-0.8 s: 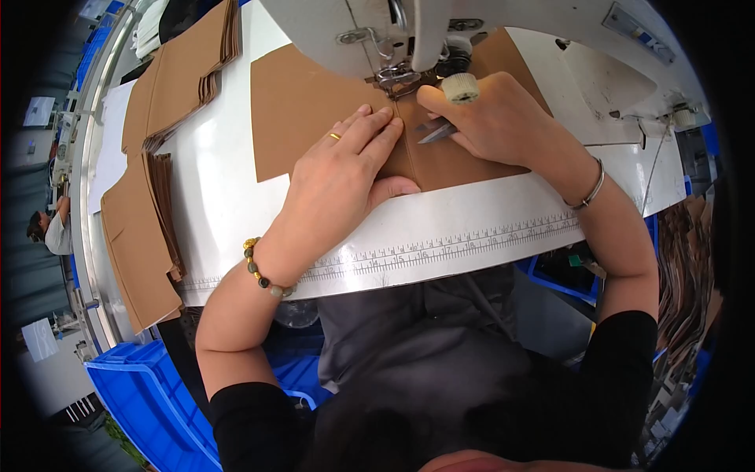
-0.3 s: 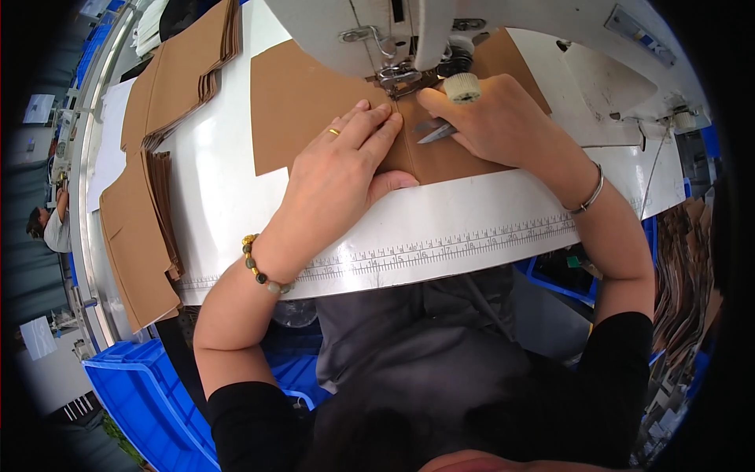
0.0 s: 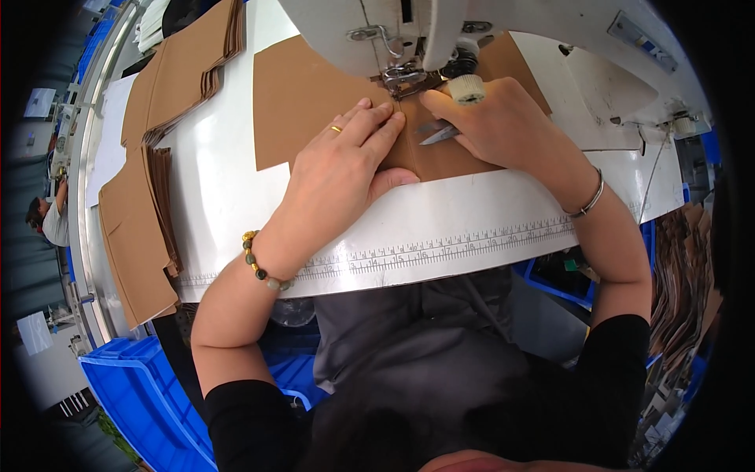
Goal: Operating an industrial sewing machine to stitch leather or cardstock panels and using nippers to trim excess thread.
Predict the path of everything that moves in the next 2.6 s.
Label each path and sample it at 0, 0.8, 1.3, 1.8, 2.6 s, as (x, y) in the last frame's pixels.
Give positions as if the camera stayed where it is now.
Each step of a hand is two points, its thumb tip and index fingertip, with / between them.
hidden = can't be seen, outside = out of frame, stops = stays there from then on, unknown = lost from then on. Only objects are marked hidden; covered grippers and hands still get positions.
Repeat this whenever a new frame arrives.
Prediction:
brown stitched leather panel: (401, 101) (374, 112) (334, 211) stops
red and black thread nippers: (448, 130) (479, 120) (394, 171) (377, 171) (358, 203)
left hand: (410, 178)/(398, 115) (394, 196)/(385, 137) (338, 268)/(319, 230) (322, 198)/(311, 201) (317, 202)/(314, 187)
right hand: (449, 115)/(443, 109) (465, 119)/(435, 105) (407, 179)/(405, 155) (382, 184)/(388, 159) (364, 209)/(370, 195)

